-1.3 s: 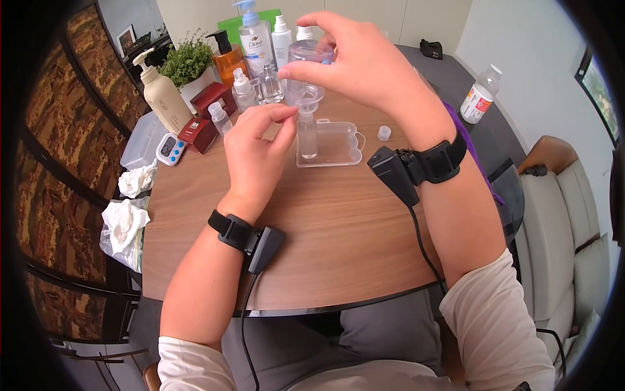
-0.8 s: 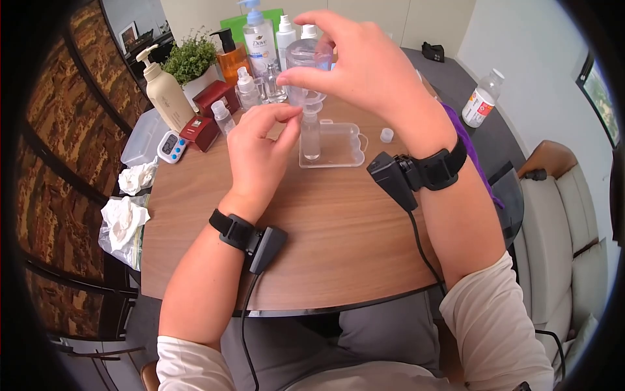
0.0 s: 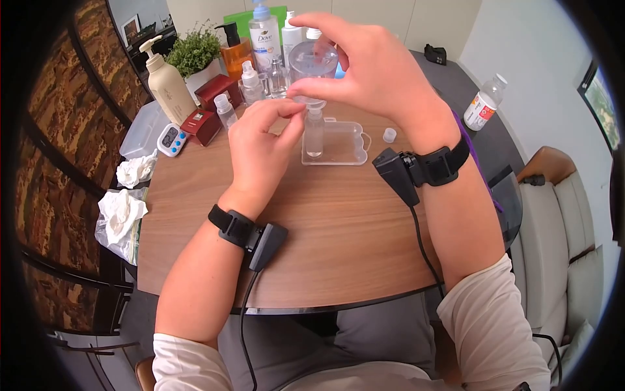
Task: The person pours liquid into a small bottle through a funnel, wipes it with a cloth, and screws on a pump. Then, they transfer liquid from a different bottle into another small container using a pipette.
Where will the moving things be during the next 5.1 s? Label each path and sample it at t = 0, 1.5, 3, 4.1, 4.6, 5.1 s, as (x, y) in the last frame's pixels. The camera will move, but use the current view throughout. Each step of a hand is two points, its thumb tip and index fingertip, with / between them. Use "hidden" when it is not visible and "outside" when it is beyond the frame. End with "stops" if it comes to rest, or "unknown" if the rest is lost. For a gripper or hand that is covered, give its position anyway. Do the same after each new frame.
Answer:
right hand: (297, 89)/(297, 28) (294, 84)/(305, 27) (298, 79)/(310, 22) (307, 86)/(298, 26) stops

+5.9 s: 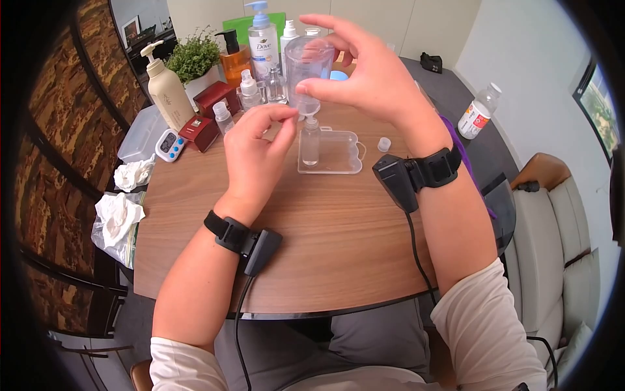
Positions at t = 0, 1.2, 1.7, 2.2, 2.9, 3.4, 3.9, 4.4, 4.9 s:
clear plastic bottle with blue label: (309, 66) (310, 61) (304, 67) (312, 55) (303, 69) (309, 61) (307, 61) (311, 50) (314, 45)
right hand: (304, 93)/(298, 29) (304, 87)/(304, 18) (301, 94)/(300, 25) (300, 83)/(308, 13) (299, 91)/(296, 23) (301, 85)/(304, 18) (300, 87)/(304, 19) (304, 71)/(315, 3) (304, 65)/outside

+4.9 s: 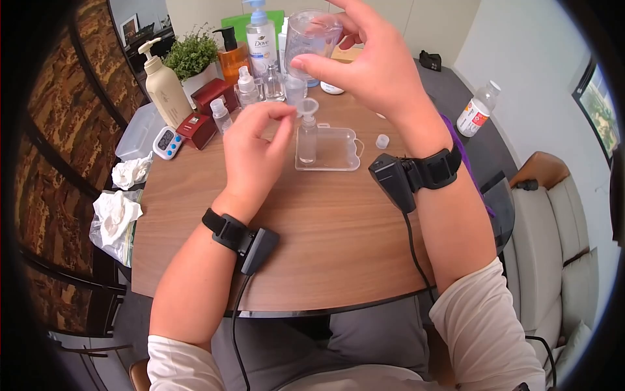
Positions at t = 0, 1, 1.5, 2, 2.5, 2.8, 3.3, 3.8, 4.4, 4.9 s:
clear plastic bottle with blue label: (311, 41) (311, 37) (310, 39) (311, 38) (311, 40) (308, 51) (306, 55) (315, 52) (517, 137) (524, 160)
small clear funnel: (308, 108) (310, 106) (311, 104) (313, 110) (309, 107) (300, 98) (301, 100) (301, 102) (353, 124) (455, 163)
left hand: (286, 114)/(287, 107) (290, 112)/(291, 107) (287, 108)/(289, 102) (290, 111)/(292, 105) (289, 111)/(291, 105) (281, 104)/(280, 98) (280, 104)/(281, 98) (279, 104)/(280, 99) (328, 131)/(331, 125) (441, 167)/(452, 162)
right hand: (301, 60)/outside (303, 56)/outside (300, 58)/outside (304, 54)/outside (304, 56)/outside (301, 67)/(316, 2) (297, 81)/(304, 13) (301, 74)/(315, 9) (515, 146)/(530, 98) (520, 170)/(535, 135)

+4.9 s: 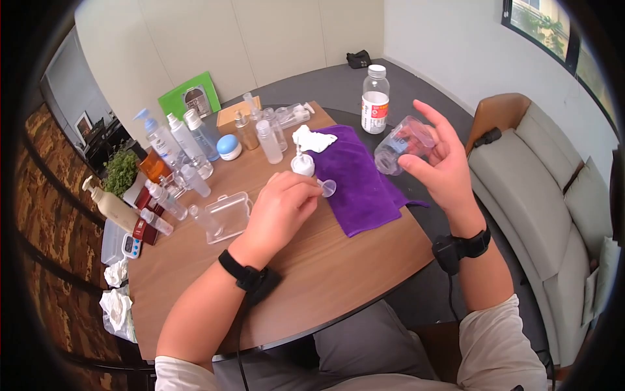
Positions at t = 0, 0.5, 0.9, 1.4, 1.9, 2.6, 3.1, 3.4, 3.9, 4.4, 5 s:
clear plastic bottle with blue label: (404, 146) (384, 160) (367, 175) (371, 178) (370, 178) (242, 217) (227, 245) (226, 239) (217, 236) (221, 238) (221, 241)
small clear funnel: (327, 188) (322, 165) (270, 98) (265, 102) (267, 110) stops
white pump cap: (303, 164) (303, 164) (303, 164) (303, 164) (303, 164) (303, 164) (303, 164) (302, 166) (263, 182) (254, 205) (249, 221)
left hand: (312, 199)/(317, 192) (304, 170)/(306, 162) (258, 99)/(256, 98) (256, 99)/(252, 100) (262, 109)/(251, 101) (246, 235)/(263, 232) (235, 268)/(233, 242) (234, 261)/(230, 236) (226, 255)/(207, 230) (228, 257)/(209, 232) (226, 260)/(216, 235)
right hand: (398, 161)/(413, 105) (382, 177)/(394, 121) (365, 196)/(374, 134) (365, 200)/(375, 138) (365, 198)/(376, 138) (258, 237)/(226, 240) (285, 155)/(301, 121) (295, 180)/(307, 137) (269, 196)/(244, 160) (265, 214)/(231, 200) (250, 243)/(228, 214)

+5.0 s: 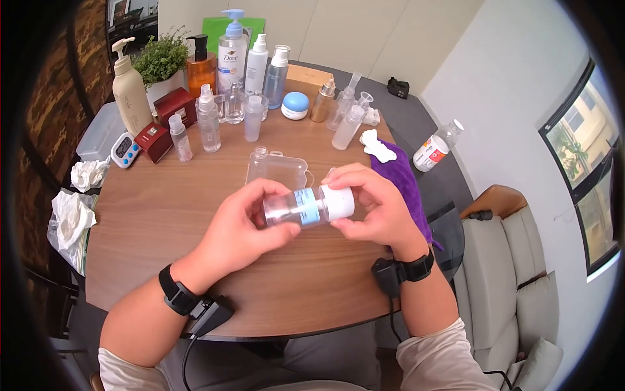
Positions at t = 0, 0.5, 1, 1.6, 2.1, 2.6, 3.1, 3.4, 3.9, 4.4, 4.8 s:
clear plastic bottle with blue label: (296, 208) (294, 206) (293, 206) (299, 212) (300, 216) (306, 214) (307, 213) (304, 200) (319, 215) (307, 207) (328, 232)
white pump cap: (337, 201) (334, 200) (333, 199) (340, 203) (341, 206) (347, 204) (343, 196) (335, 169) (348, 176) (343, 180) (358, 200)
crumpled white tissue: (377, 147) (377, 147) (377, 147) (377, 147) (377, 147) (377, 147) (376, 138) (366, 161) (360, 212) (362, 191) (377, 209)
left hand: (296, 233)/(289, 198) (295, 227)/(288, 193) (292, 228)/(289, 195) (296, 228)/(296, 207) (295, 243)/(286, 196) (302, 244)/(290, 203) (311, 231)/(310, 216) (295, 210)/(310, 209) (288, 222)/(326, 221) (313, 231)/(312, 194) (310, 253)/(333, 245)
right hand: (333, 225)/(328, 184) (332, 225)/(328, 162) (333, 220)/(335, 150) (334, 223)/(330, 182) (336, 226)/(333, 190) (389, 165)/(391, 133) (387, 149)/(384, 154) (382, 164)/(385, 144) (345, 211)/(323, 155) (342, 219)/(312, 161) (367, 241)/(310, 184)

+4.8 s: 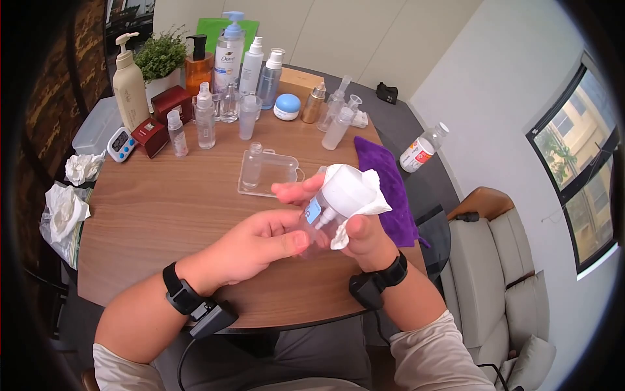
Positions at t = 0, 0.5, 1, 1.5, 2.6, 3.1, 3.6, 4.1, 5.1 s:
clear plastic bottle with blue label: (320, 219) (321, 204) (308, 196) (330, 246) (311, 213) (303, 209) (314, 191) (315, 180) (309, 211)
white pump cap: (348, 191) (347, 181) (338, 169) (362, 212) (334, 174) (343, 192) (350, 175) (353, 167) (335, 184)
crumpled white tissue: (365, 201) (362, 199) (342, 200) (371, 248) (336, 232) (313, 208) (284, 212) (284, 213) (299, 212)
left hand: (304, 238)/(324, 234) (312, 231)/(323, 216) (309, 226)/(311, 201) (306, 248)/(329, 236) (292, 226)/(318, 199) (301, 240)/(296, 197) (260, 189)/(299, 164) (286, 233)/(306, 181) (255, 229)/(312, 190)
right hand: (357, 223)/(303, 175) (334, 224)/(294, 170) (305, 214)/(289, 167) (368, 292)/(293, 236) (308, 220)/(286, 173) (345, 229)/(335, 155) (356, 185)/(334, 154) (352, 182)/(340, 145) (336, 182)/(319, 176)

